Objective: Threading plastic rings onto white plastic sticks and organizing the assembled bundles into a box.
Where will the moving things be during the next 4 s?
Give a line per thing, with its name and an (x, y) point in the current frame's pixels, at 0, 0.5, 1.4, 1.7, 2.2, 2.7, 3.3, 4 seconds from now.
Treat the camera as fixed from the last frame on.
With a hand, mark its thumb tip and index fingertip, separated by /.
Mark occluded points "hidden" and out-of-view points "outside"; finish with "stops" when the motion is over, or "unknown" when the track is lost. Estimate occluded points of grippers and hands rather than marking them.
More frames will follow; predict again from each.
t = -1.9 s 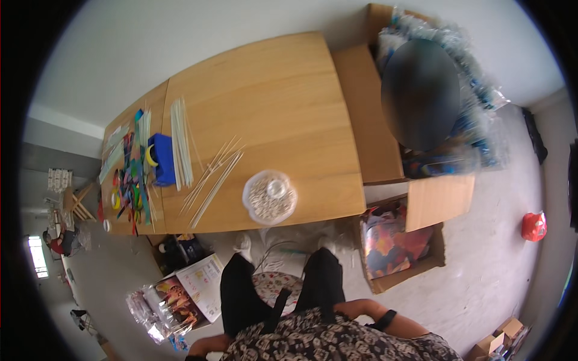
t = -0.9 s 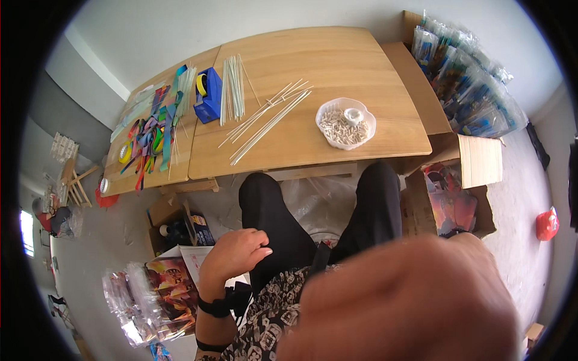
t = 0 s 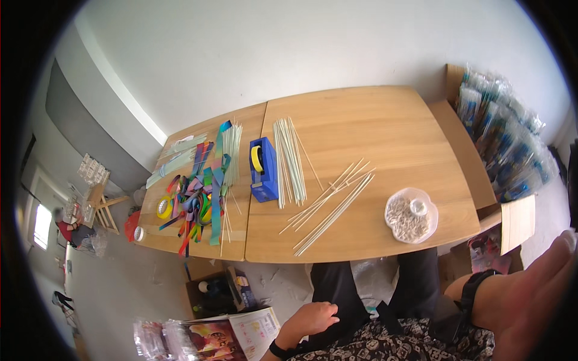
bunch of white plastic sticks: (335, 214) (335, 214) (335, 214) (330, 213) (339, 216) (351, 237) (351, 241) (348, 253)
left hand: (335, 319)/(329, 313) (346, 325)/(338, 321) (337, 237)/(333, 229) (319, 233)/(311, 225) (325, 233)/(324, 232) (340, 259)/(335, 260) (345, 267)/(349, 270) (346, 281)/(343, 288)

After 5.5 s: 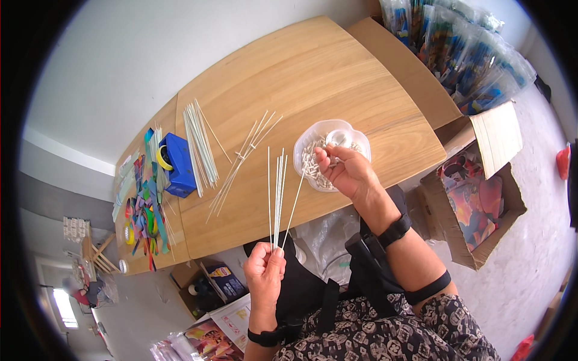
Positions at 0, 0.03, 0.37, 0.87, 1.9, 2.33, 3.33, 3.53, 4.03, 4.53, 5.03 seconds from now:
bunch of white plastic sticks: (277, 212) (277, 212) (280, 206) (287, 203) (288, 209) (287, 207) (288, 207) (289, 208) (290, 207) (293, 211) (291, 212)
handful of small white plastic rings: (329, 161) (329, 160) (326, 148) (324, 148) (327, 153) (327, 150) (326, 152) (327, 152) (327, 163) (327, 174) (327, 186)
left hand: (280, 247)/(279, 256) (280, 248)/(279, 257) (281, 243)/(280, 252) (287, 237)/(285, 248) (285, 243)/(284, 251) (286, 241)/(284, 248) (285, 241)/(284, 249) (286, 242)/(284, 250) (286, 242)/(285, 251) (290, 245)/(290, 255) (285, 246)/(284, 254)
right hand: (329, 143)/(325, 147) (330, 143)/(324, 146) (327, 146)/(324, 146) (328, 147)/(325, 149) (331, 153)/(334, 156) (331, 151)/(331, 153) (331, 153)/(330, 155) (331, 153)/(331, 155) (320, 177)/(322, 177) (309, 195)/(312, 198) (322, 170)/(316, 171)

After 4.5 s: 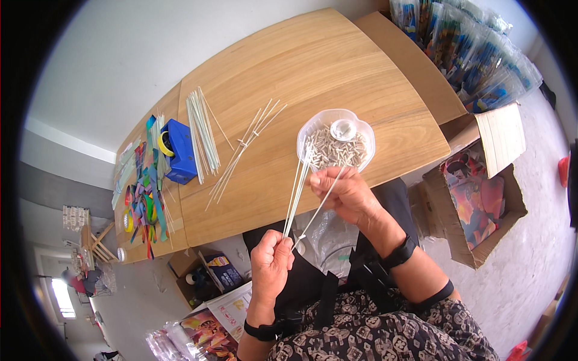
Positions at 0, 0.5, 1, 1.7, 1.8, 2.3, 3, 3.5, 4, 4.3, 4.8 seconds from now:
handful of small white plastic rings: (329, 167) (329, 179) (330, 167) (329, 152) (329, 152) (331, 151) (331, 154) stops
right hand: (310, 187)/(314, 191) (324, 163)/(318, 164) (326, 154)/(317, 148) (329, 150)/(325, 152) (329, 150)/(327, 153) (331, 152)/(330, 152) (334, 150)/(331, 154) (331, 154)/(324, 149) (334, 152)/(324, 152) (334, 152)/(324, 152) (337, 155)/(329, 156)

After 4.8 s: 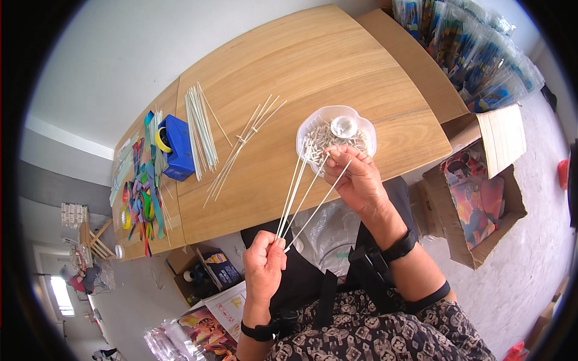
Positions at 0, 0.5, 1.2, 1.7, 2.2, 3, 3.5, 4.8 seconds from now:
bunch of white plastic sticks: (291, 202) (291, 201) (296, 207) (300, 207) (298, 210) (287, 214) hidden (297, 217)
handful of small white plastic rings: (331, 153) (333, 153) hidden hidden hidden (326, 163) (323, 164) (333, 162)
left hand: (281, 240)/(280, 250) (283, 237)/(281, 248) (285, 242)/(281, 252) (288, 236)/(289, 247) (283, 238)/(284, 246) (271, 246)/(271, 256) unknown
right hand: (339, 152)/(331, 153) (341, 152)/(334, 154) (333, 171)/(331, 173) (306, 209)/(307, 213) (321, 179)/(318, 182) (332, 155)/(321, 153) (331, 158)/(326, 158) (336, 161)/(335, 161)

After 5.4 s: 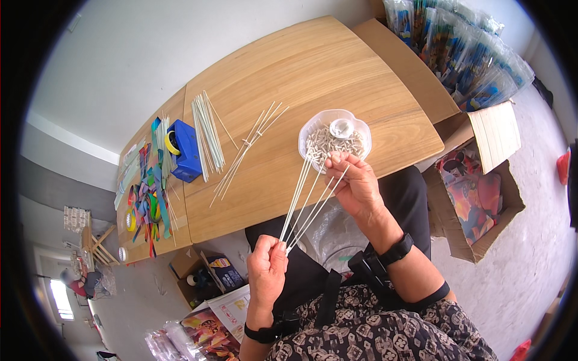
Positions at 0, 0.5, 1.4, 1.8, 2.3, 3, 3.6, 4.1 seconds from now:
handful of small white plastic rings: (331, 158) (334, 159) (334, 159) hidden hidden hidden (331, 185) hidden
right hand: (335, 156)/(335, 157) (337, 157)/(335, 159) (338, 159)/(341, 161) (340, 164)/(341, 163) (313, 225)/(308, 223) (316, 181)/(320, 187) (330, 168)/(320, 166) (326, 172)/(326, 175)

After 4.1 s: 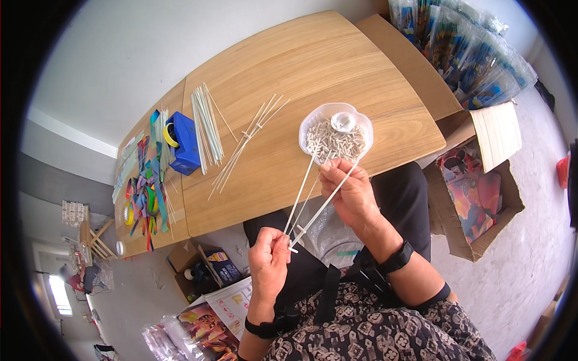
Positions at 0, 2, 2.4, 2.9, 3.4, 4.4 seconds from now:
right hand: (327, 166)/(327, 168) (340, 161)/(332, 152) (341, 155)/(339, 153) (341, 157)/(342, 156) (337, 159)/(338, 156) (339, 162)/(342, 158)

